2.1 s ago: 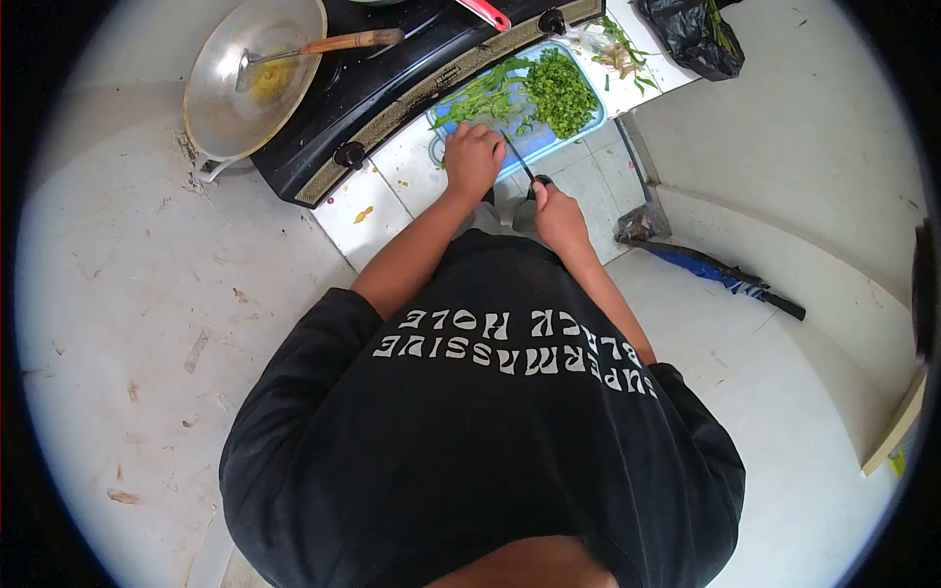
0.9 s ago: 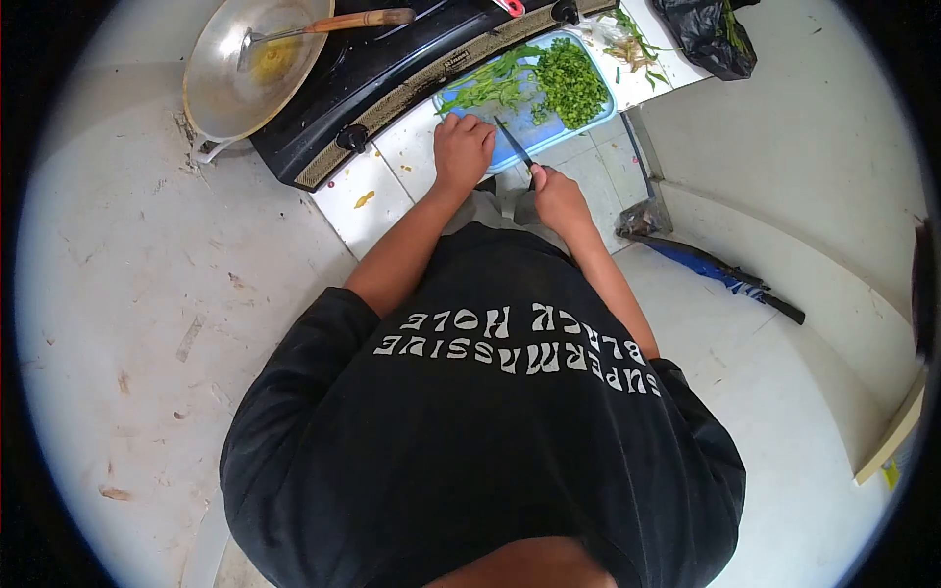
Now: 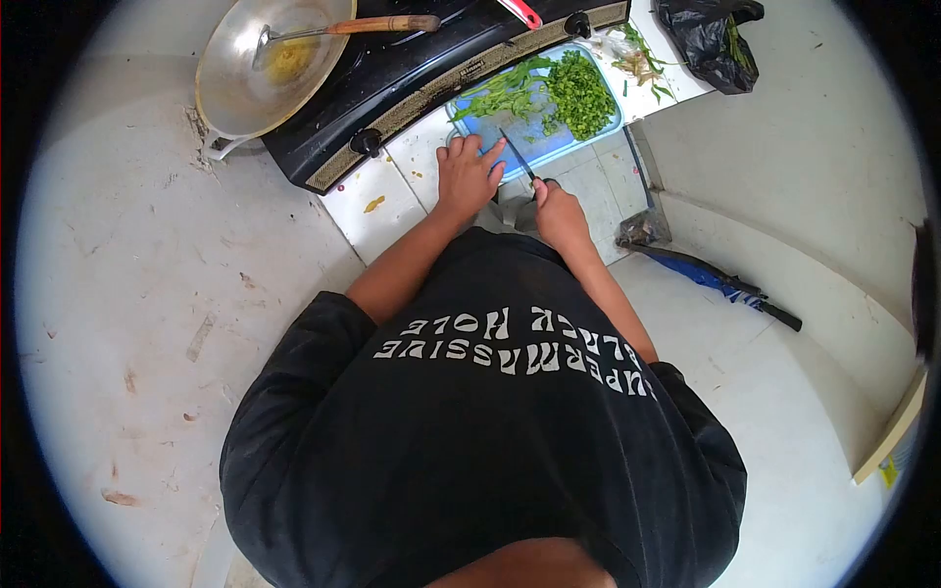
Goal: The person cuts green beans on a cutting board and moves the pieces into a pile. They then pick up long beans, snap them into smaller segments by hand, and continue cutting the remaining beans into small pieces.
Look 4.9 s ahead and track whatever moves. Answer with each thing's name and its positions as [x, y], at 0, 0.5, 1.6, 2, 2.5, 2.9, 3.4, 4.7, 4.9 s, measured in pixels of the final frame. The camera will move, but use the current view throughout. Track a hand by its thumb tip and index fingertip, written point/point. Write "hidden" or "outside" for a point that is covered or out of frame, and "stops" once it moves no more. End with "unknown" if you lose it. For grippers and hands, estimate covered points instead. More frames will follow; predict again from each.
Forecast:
small kitchen knife: [525, 165] [543, 159] [554, 155] [561, 149] [605, 111] [615, 97] [618, 94] [617, 120] [607, 119]
small bunch of green stalks: hidden hidden hidden hidden [506, 90] [508, 89] [516, 78] [529, 113] [526, 108]
left hand: [503, 168]/[504, 145] [501, 179]/[501, 151] [505, 169]/[497, 156] [509, 167]/[499, 158] [526, 106]/[517, 90] [520, 115]/[511, 99] [515, 89]/[511, 83] [538, 128]/[535, 120] [535, 122]/[532, 111]
right hand: [539, 183]/[544, 200] [557, 178]/[561, 192] [575, 168]/[584, 179] [583, 155]/[590, 166] [628, 125]/[626, 141] [637, 112]/[632, 130] [638, 112]/[633, 128] [639, 137]/[635, 152] [630, 136]/[626, 151]

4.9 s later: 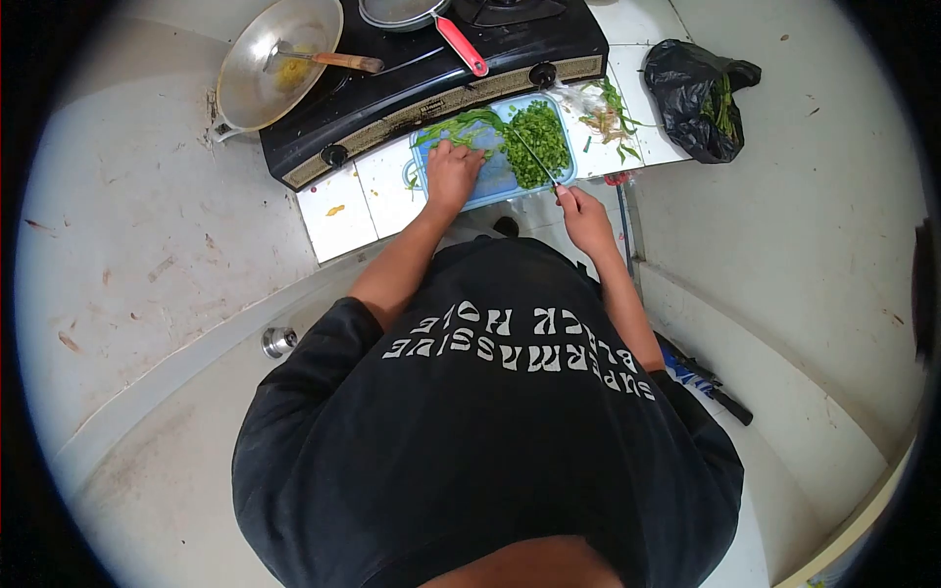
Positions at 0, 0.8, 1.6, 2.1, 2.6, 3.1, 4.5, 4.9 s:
small kitchen knife: [544, 169] [518, 185] [520, 183] [514, 190] [512, 190] [522, 194] [506, 198] [516, 191]
small bunch of green stalks: [475, 150] [478, 158] [477, 163] [479, 163] [475, 162] [476, 163] [470, 168] [473, 172]
left hand: [481, 164]/[481, 154] [496, 177]/[491, 174] [492, 172]/[490, 170] [491, 171]/[490, 169] [487, 172]/[486, 169] [488, 174]/[487, 169] [480, 174]/[478, 170] [477, 177]/[473, 169]
right hand: [561, 187]/[561, 203] [531, 203]/[537, 212] [534, 205]/[539, 213] [527, 212]/[533, 219] [524, 211]/[530, 221] [530, 217]/[537, 226] [516, 219]/[526, 225] [527, 213]/[533, 223]

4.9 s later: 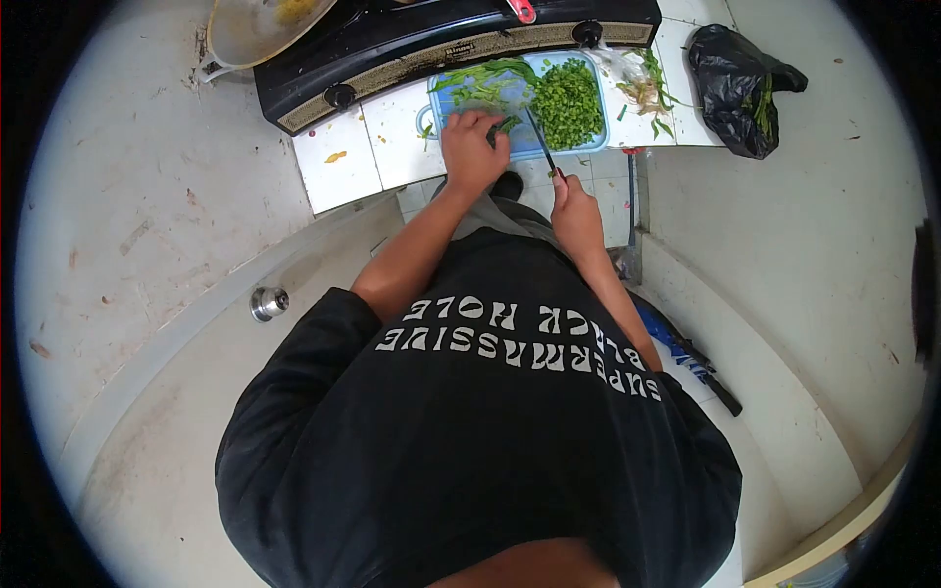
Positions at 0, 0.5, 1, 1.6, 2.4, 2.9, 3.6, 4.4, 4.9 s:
small kitchen knife: [547, 153] [531, 151] [546, 141] [534, 150] [532, 143] [525, 144] [523, 149] [536, 148] [514, 149]
small bunch of green stalks: [500, 126] [498, 122] [503, 122] [508, 118] [509, 108] [505, 105] [501, 107] [494, 116] [491, 111]
right hand: [557, 179]/[561, 189] [540, 169]/[548, 178] [554, 164]/[560, 173] [544, 173]/[550, 182] [540, 169]/[545, 181] [529, 169]/[535, 180] [529, 175]/[532, 187] [540, 176]/[541, 187] [520, 173]/[526, 185]

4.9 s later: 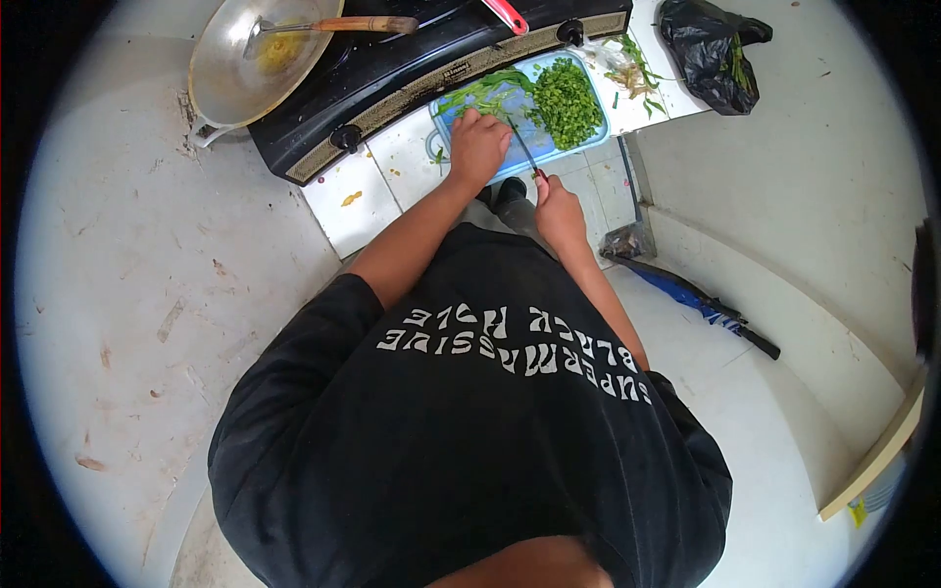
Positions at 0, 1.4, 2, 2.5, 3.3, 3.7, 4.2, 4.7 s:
small bunch of green stalks: [498, 125] [497, 127] [492, 128] [493, 138] [488, 141] [485, 137] [493, 141] [496, 142]
left hand: [510, 141]/[509, 135] [504, 139]/[505, 135] [501, 142]/[500, 139] [499, 146]/[497, 139] [497, 156]/[499, 140] [489, 149]/[490, 139] [500, 152]/[497, 149] [501, 150]/[496, 147]

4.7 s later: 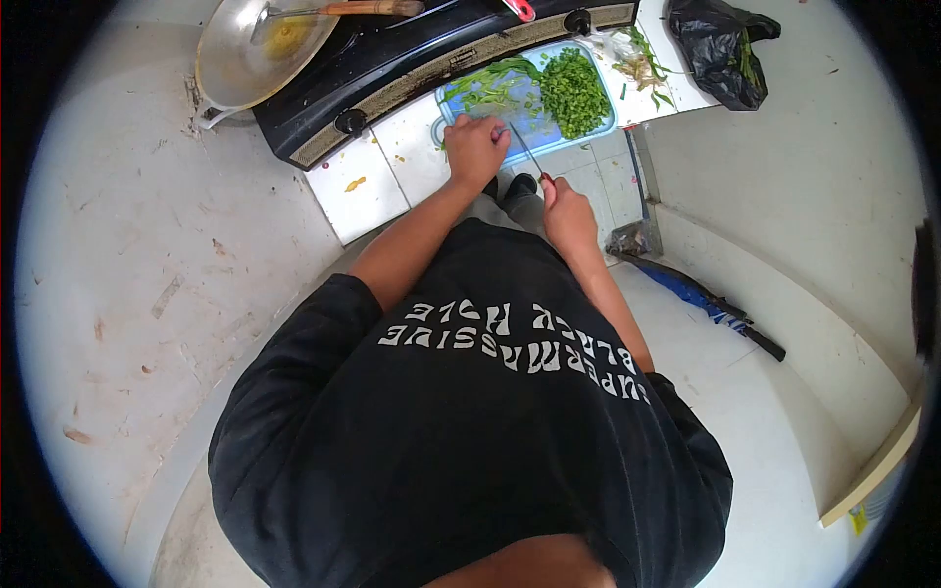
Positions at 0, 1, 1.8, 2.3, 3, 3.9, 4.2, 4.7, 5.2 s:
left hand: [506, 137]/[501, 134] [498, 137]/[490, 118] [495, 134]/[481, 120] [495, 133]/[481, 120] [494, 134]/[481, 121] [494, 136]/[480, 119] [494, 137]/[479, 119] [488, 138]/[474, 117] [486, 136]/[468, 108]

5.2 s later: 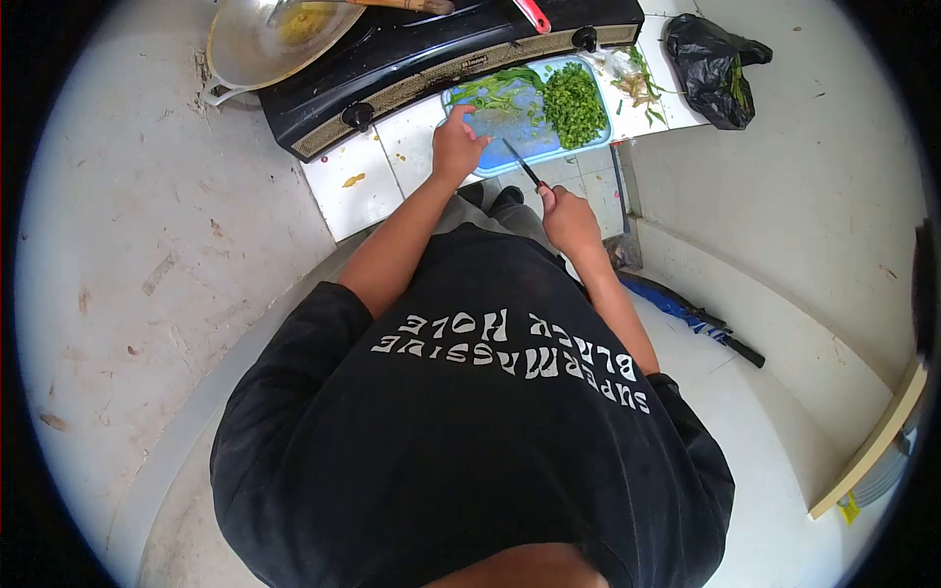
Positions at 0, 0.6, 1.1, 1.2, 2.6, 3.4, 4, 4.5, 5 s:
small kitchen knife: [529, 172] [527, 175] [514, 163] [517, 168] [545, 155] [594, 124] [621, 121] [617, 128] [608, 123]
left hand: [489, 140]/[473, 112] [488, 143]/[474, 116] [485, 141]/[472, 115] [486, 139]/[471, 114] [485, 140]/[470, 114] [513, 114]/[505, 92] [509, 108]/[506, 97] [488, 90]/[482, 82] [494, 102]/[493, 97]
right hand: [543, 190]/[550, 203] [539, 193]/[548, 207] [526, 180]/[536, 195] [529, 185]/[539, 199] [557, 176]/[562, 187] [606, 143]/[602, 148] [636, 138]/[630, 145] [632, 148]/[625, 153] [622, 144]/[618, 151]

